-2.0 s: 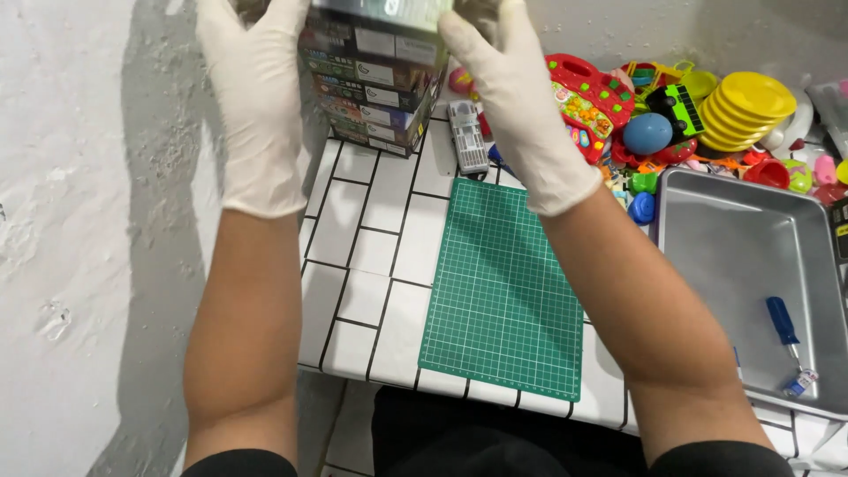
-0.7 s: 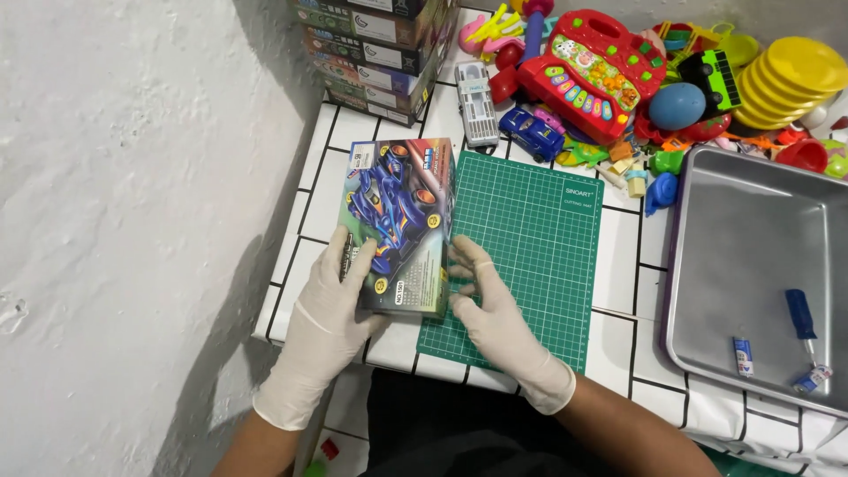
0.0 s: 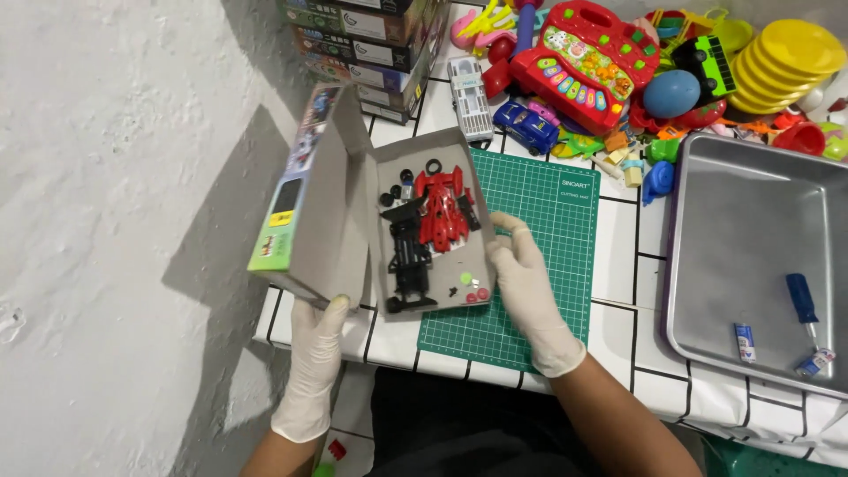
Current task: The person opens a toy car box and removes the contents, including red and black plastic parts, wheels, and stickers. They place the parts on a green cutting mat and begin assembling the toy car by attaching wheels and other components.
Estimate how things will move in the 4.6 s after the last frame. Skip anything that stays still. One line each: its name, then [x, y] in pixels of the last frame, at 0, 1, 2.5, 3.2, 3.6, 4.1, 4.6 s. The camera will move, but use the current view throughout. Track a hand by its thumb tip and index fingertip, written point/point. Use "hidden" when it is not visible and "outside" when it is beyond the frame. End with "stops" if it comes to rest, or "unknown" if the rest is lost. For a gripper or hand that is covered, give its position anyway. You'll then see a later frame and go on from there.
printed toy car box lid: [315, 192] [379, 217] hidden hidden hidden hidden hidden
gray cardboard box base: [431, 223] [784, 199] [394, 201] [381, 210] [378, 212] [373, 206] [373, 206]
small flat black plastic part: hidden [616, 213] [616, 213] [616, 213] [616, 213] [605, 212] [519, 192]
sticker sheet: hidden [770, 215] [743, 230] stops
red toy car body shell: [441, 208] [711, 212] stops
black toy car chassis: [408, 254] [708, 272] stops
left hand: [352, 294]/[315, 254] [341, 289]/[375, 334] [330, 297]/[304, 248] [330, 288]/[313, 257] [336, 283]/[309, 248] [467, 253]/[466, 226] [507, 205]/[514, 188]
right hand: [489, 250]/[486, 220] [792, 233]/[832, 201] [418, 330]/[449, 230] [417, 302]/[432, 243] [414, 319]/[426, 249] [636, 209]/[626, 208] [538, 190]/[528, 176]

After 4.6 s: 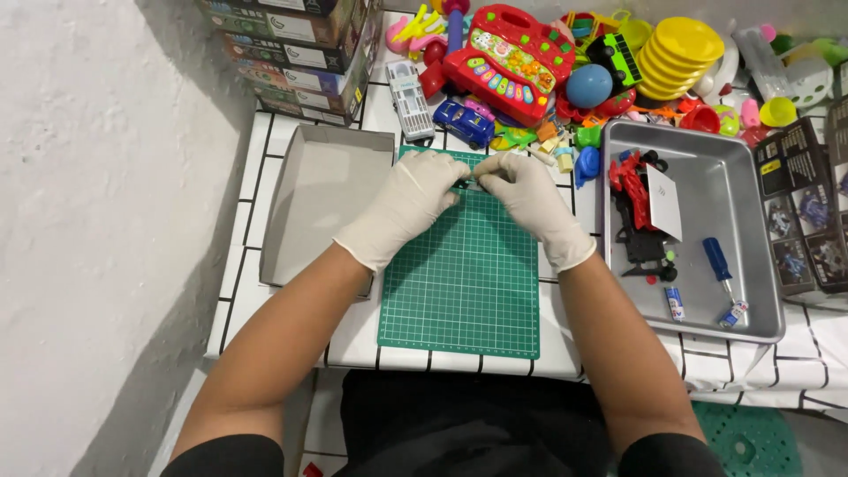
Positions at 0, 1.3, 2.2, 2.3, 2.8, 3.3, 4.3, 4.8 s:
small flat black plastic part: [466, 184] [448, 169] stops
sticker sheet: [664, 201] [664, 201] [664, 201] [664, 201] [676, 190] [705, 189] [673, 190] [673, 190]
red toy car body shell: [631, 186] [631, 186] [631, 186] [631, 186] [631, 186] [631, 186] [638, 183] [647, 175]
left hand: [456, 197]/[460, 181] [419, 154]/[427, 161] [476, 218]/[478, 203] [486, 225]/[486, 210] [497, 229]/[494, 215] [495, 224]/[494, 213] [502, 208]/[501, 198] [503, 209]/[502, 200]
right hand: [482, 179]/[472, 167] [457, 176]/[453, 166] [517, 196]/[515, 181] [576, 202]/[573, 177] [666, 229]/[672, 208] [723, 225]/[731, 209] [630, 214]/[645, 208] [657, 205]/[670, 205]

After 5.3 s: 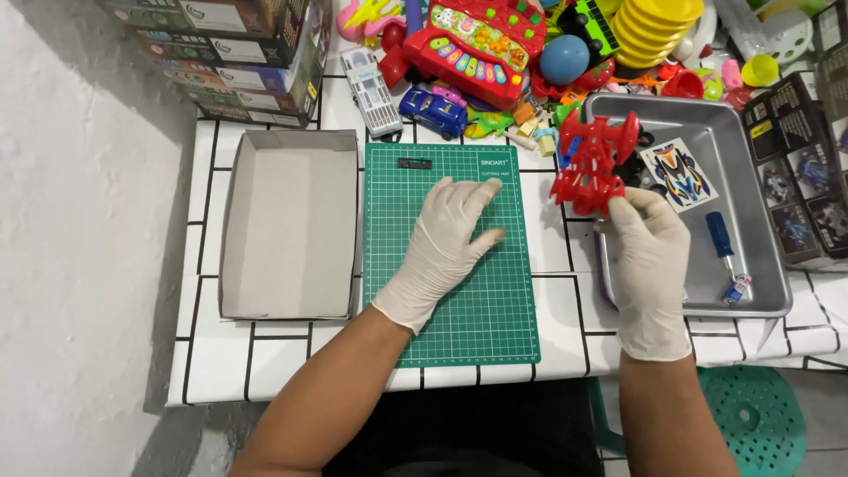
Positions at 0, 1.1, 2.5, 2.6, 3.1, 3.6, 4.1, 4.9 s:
red toy car body shell: [594, 163] [488, 237] stops
small red plastic piece: hidden [619, 134] [619, 134] [619, 134] [620, 134] [617, 139] [517, 232] [508, 235]
left hand: [507, 229]/[499, 187] [484, 285]/[488, 186] [505, 275]/[492, 182] [506, 273]/[494, 183] [496, 283]/[496, 195] stops
right hand: [613, 198]/[612, 193] [509, 272]/[515, 230] [645, 188]/[639, 166] [662, 150]/[659, 133] [627, 141]/[626, 136] [622, 151]/[622, 139] [515, 239]/[516, 225] [512, 241]/[508, 233]

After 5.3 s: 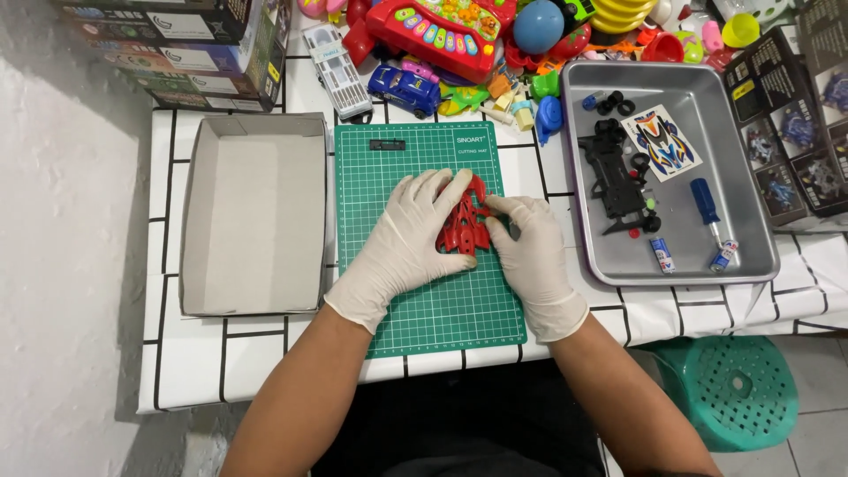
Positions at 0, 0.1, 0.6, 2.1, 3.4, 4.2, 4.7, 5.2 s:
black toy car chassis: [613, 180] [613, 180] [613, 180] [547, 195] [403, 210] [396, 222] [423, 233] [423, 233]
left hand: [475, 266]/[471, 168] [476, 266]/[471, 168] [480, 266]/[468, 166] [529, 308]/[509, 199] [411, 264]/[393, 184] [402, 273]/[389, 206] [406, 275]/[395, 209] [408, 278]/[400, 208]
right hand: [489, 223]/[486, 203] [490, 224]/[486, 203] [587, 203]/[591, 178] [570, 224]/[544, 205] [426, 266]/[434, 198] [415, 270]/[424, 209] [420, 275]/[428, 212] [420, 276]/[431, 211]

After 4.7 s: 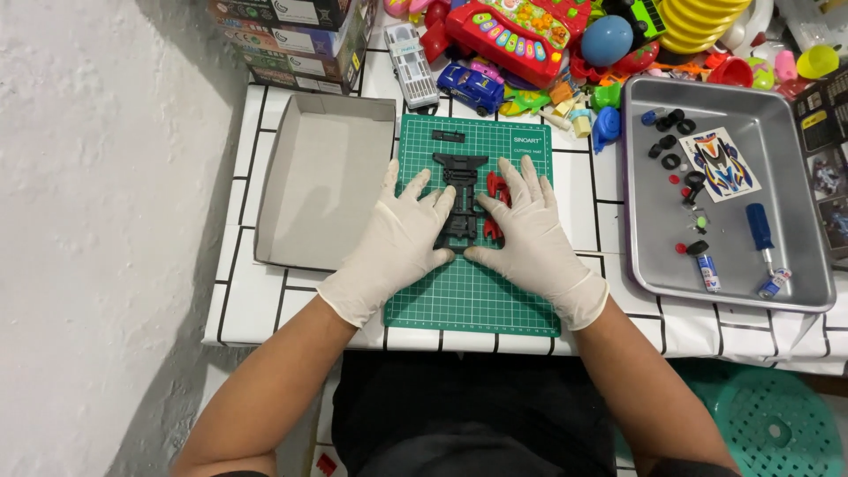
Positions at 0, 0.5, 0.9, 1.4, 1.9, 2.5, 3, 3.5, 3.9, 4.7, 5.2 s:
small black wheel: [655, 151] [655, 151] [655, 151] [664, 159] [672, 166] [662, 137] [532, 130] [541, 138] stops
small black wheel: [694, 179] [694, 179] [694, 179] [694, 179] [691, 184] [704, 163] [613, 157] [597, 163] [557, 146] [520, 133] hidden
left hand: [452, 255]/[450, 192] [454, 258]/[454, 193] [496, 247]/[498, 161] [657, 176]/[662, 156] [644, 152]/[650, 157] [648, 148]/[656, 138] [518, 140]/[527, 126] [522, 136]/[536, 125] [508, 118]/[520, 108] [501, 112]/[513, 104] [532, 110]/[538, 96]
right hand: [464, 257]/[480, 200] [465, 258]/[483, 199] [551, 236]/[568, 178] [708, 182]/[704, 165] [685, 192]/[683, 183] [701, 173]/[701, 161] [611, 170]/[611, 154] [596, 176]/[597, 160] [559, 154]/[557, 139] [514, 143]/[518, 133] [593, 122]/[586, 108]

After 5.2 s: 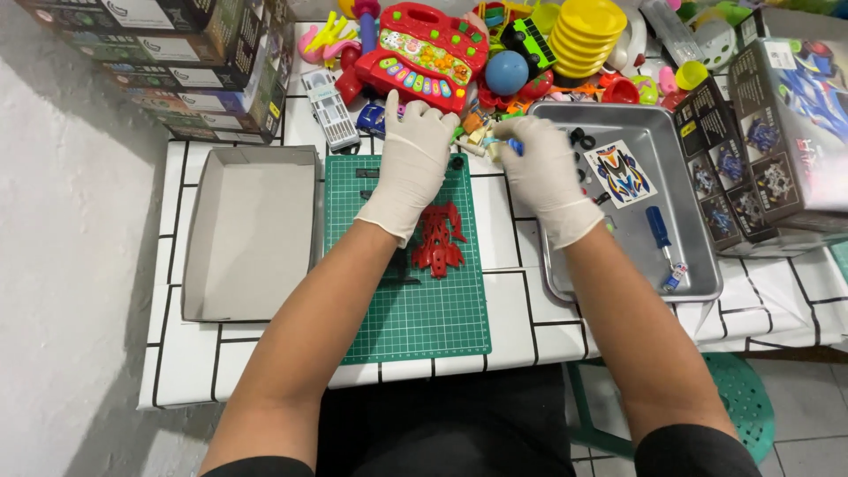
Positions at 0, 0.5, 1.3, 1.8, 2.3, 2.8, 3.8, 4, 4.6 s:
black rubber tire: [575, 172] [574, 167] [443, 176] [434, 175] hidden hidden hidden hidden hidden
black rubber tire: [572, 160] [572, 160] [572, 160] [572, 160] [574, 160] [547, 130] [449, 158] stops
left hand: [446, 141]/[449, 128] [448, 145]/[448, 132] [422, 157]/[424, 152] [420, 154]/[424, 149] [491, 152]/[487, 148] [476, 154]/[470, 142] [438, 189]/[433, 151] [437, 187]/[436, 150] [435, 184]/[426, 153]
right hand: [501, 148]/[493, 136] [581, 178]/[568, 172] [448, 184]/[448, 172] [440, 188]/[439, 175] [585, 165]/[578, 150] [555, 135]/[543, 120] [455, 165]/[443, 147] [451, 167]/[441, 152] [447, 169]/[440, 156]

